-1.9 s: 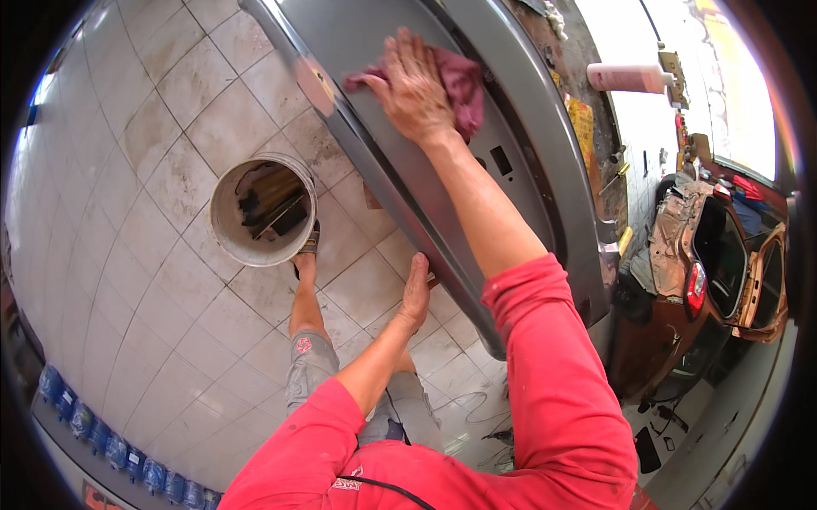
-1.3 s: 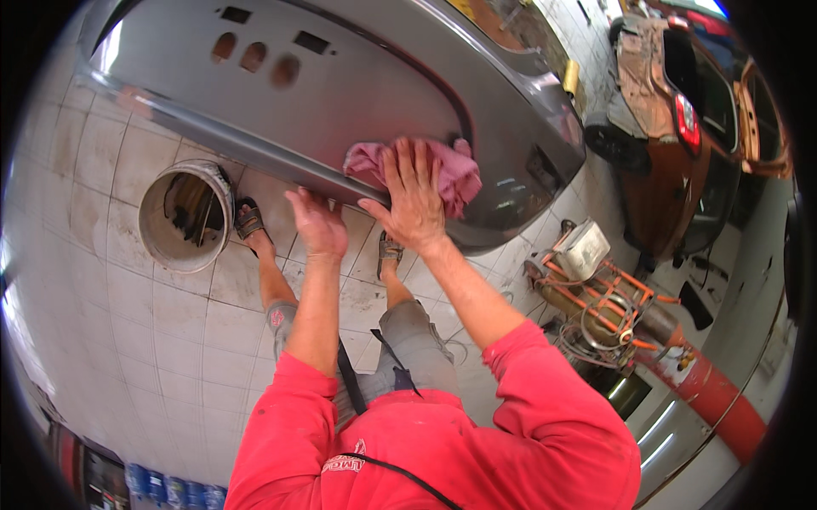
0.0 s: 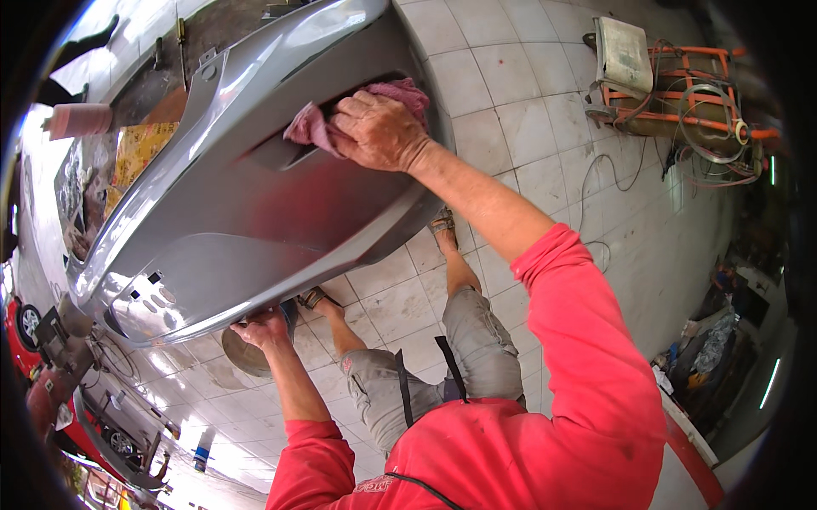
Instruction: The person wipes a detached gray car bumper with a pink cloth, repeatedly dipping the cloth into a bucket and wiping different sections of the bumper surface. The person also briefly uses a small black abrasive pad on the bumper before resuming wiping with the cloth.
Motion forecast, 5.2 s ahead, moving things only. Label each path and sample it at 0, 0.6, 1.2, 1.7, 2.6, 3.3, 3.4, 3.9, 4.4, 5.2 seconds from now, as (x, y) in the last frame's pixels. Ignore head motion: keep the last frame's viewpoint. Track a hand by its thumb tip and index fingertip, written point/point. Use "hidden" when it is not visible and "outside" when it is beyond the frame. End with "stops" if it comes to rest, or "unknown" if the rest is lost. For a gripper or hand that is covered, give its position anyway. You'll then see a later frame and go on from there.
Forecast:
pink cloth: (370, 112) (394, 113) (414, 110) (429, 114) (341, 217) (133, 307) (133, 311) (191, 317) (219, 275) (267, 357)
left hand: (227, 318)/(238, 293) (233, 320)/(245, 292) (225, 316)/(231, 293) (208, 326)/(214, 306) (233, 317)/(245, 285) (263, 302)/(274, 280) (272, 319)/(279, 303) (369, 371)/(376, 367) (355, 378)/(361, 369) (251, 400)/(244, 385)
right hand: (333, 140)/(334, 125) (310, 124)/(323, 126) (366, 149)/(376, 104) (428, 104)/(423, 95) (334, 273)/(317, 239) (153, 323)/(139, 314) (140, 317)/(131, 314) (203, 321)/(196, 318) (232, 278)/(229, 276) (260, 376)/(249, 351)

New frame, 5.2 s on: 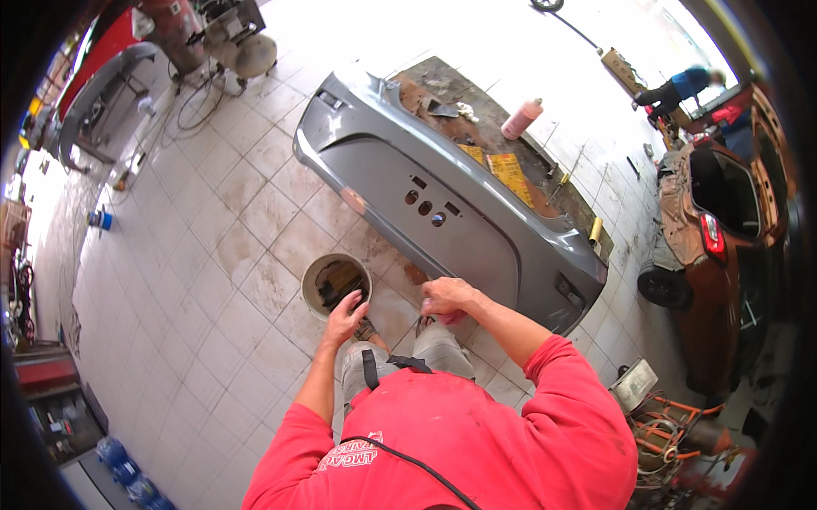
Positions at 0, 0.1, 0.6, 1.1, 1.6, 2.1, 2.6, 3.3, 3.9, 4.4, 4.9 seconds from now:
pink cloth: (448, 314) (432, 308) (454, 260) (438, 276) (472, 385) (506, 312) (511, 231) (517, 218) (430, 126) (454, 114) (475, 110)
left hand: (364, 307)/(358, 293) (396, 288)/(393, 271) (446, 268)/(447, 245) (390, 332)/(392, 295) (291, 438)/(289, 437) (298, 287)/(295, 276) (342, 317)/(337, 309) (288, 295)/(281, 288) (243, 228)/(242, 228) (249, 239)/(246, 238) (256, 240)/(254, 243)
right hand: (428, 313)/(431, 297) (410, 295)/(415, 278) (452, 257)/(435, 252) (423, 293)/(422, 276) (460, 395)/(472, 385) (494, 317)/(518, 305) (500, 237)/(523, 223) (501, 218)/(524, 212) (414, 123)/(441, 125) (441, 112)/(461, 117) (464, 112)/(480, 120)

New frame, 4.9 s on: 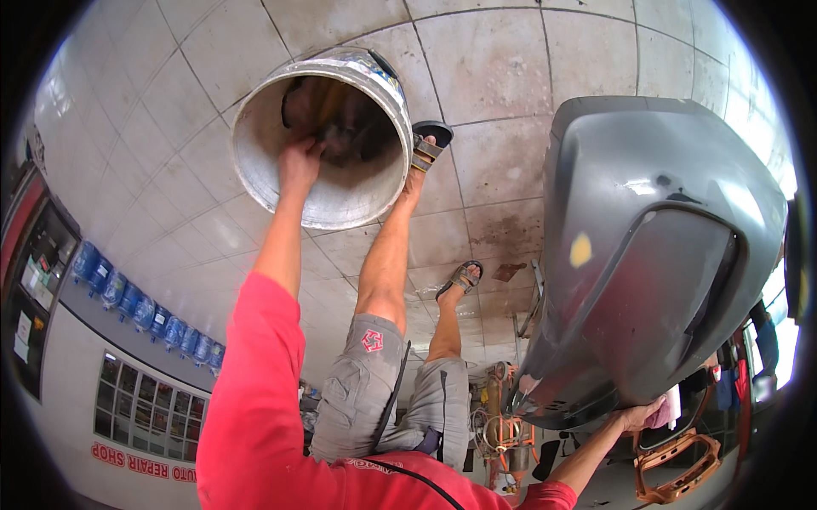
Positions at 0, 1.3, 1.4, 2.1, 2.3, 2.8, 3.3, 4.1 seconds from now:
pink cloth: (660, 409) (643, 369) (643, 368) (640, 369) stops
small black abrasive pad: hidden (693, 86) (753, 155) (711, 301) (771, 215) (778, 186) (745, 252) (759, 227)
right hand: (662, 398)/(658, 395) (637, 362)/(652, 373) (637, 362)/(653, 373) (634, 362)/(649, 371) (634, 361)/(647, 369) stops

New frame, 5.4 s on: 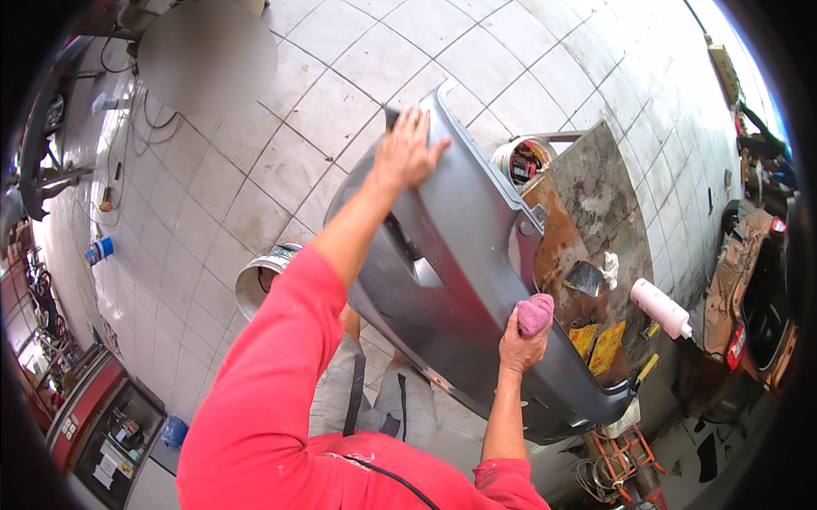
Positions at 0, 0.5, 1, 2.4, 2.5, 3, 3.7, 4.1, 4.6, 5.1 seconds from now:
pink cloth: (535, 314) (536, 322) (532, 321) (532, 319) (532, 317) (547, 325) (549, 317) (543, 313) stops
small black abrasive pad: (394, 120) (428, 192) (421, 218) (399, 96) (394, 97) (462, 180) (376, 145) (386, 165) (372, 155) (370, 145)
left hand: (445, 144)/(420, 115) (463, 227)/(451, 177) (453, 255)/(451, 200) (458, 113)/(425, 104) (451, 97)/(420, 99) (505, 220)/(479, 169) (426, 165)/(402, 130) (440, 185)/(416, 150) (422, 160)/(394, 134) (420, 134)/(395, 132)

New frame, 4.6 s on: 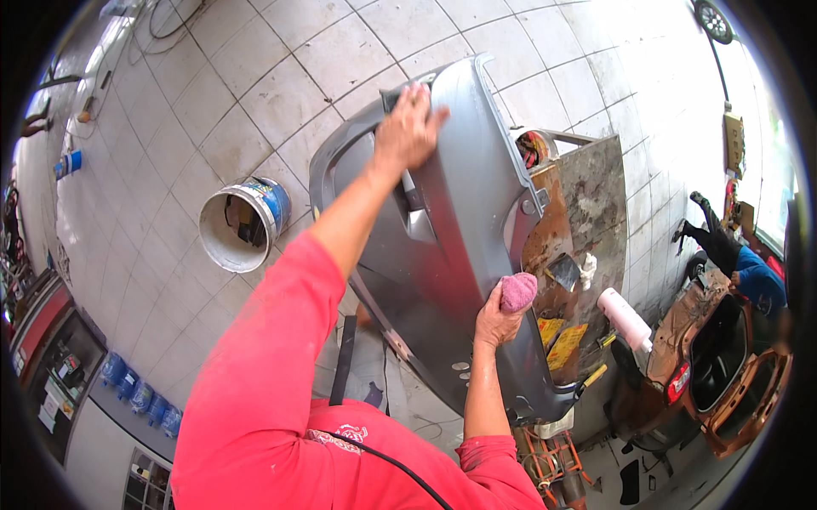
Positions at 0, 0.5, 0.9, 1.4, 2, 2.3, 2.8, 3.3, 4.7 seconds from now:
pink cloth: (517, 292) (518, 293) (520, 295) (517, 295) (514, 290) (513, 294) (508, 291) (494, 285) (500, 311)
small black abrasive pad: (394, 98) (391, 90) (403, 114) (389, 128) (394, 88) (400, 111) (417, 92) (434, 74) hidden
left hand: (445, 117)/(422, 85) (447, 93)/(417, 86) (453, 145)/(434, 102) (441, 148)/(422, 108) (442, 107)/(424, 77) (447, 136)/(443, 107) (450, 127)/(457, 108) (475, 108)/(460, 78) (478, 73)/(484, 67)
right hand: (498, 285)/(526, 293) (499, 285)/(526, 293) (501, 286)/(529, 295) (498, 286)/(526, 294) (495, 283)/(525, 290) (495, 287)/(526, 293) (490, 284)/(524, 288) (472, 284)/(511, 286) (480, 304)/(508, 305)

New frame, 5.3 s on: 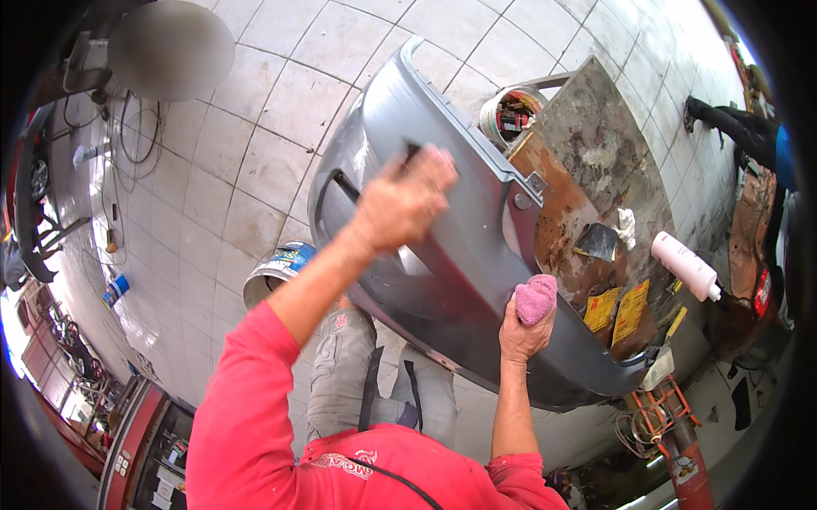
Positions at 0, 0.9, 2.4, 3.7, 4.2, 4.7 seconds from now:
pink cloth: (535, 298) (530, 292) (206, 266) (575, 347) (503, 203) (446, 110)
small black abrasive pad: (414, 153) (356, 151) (204, 315) (413, 363) (376, 357) (363, 350)
left hand: (442, 199)/(449, 171) (397, 167)/(397, 142) (206, 275)/(203, 245) (438, 348)/(439, 322) (399, 336)/(395, 315) (378, 321)/(374, 307)
right hand: (514, 295)/(550, 287) (507, 291)/(549, 282) (218, 280)/(218, 252) (549, 385)/(565, 345) (450, 242)/(509, 186) (439, 119)/(445, 98)

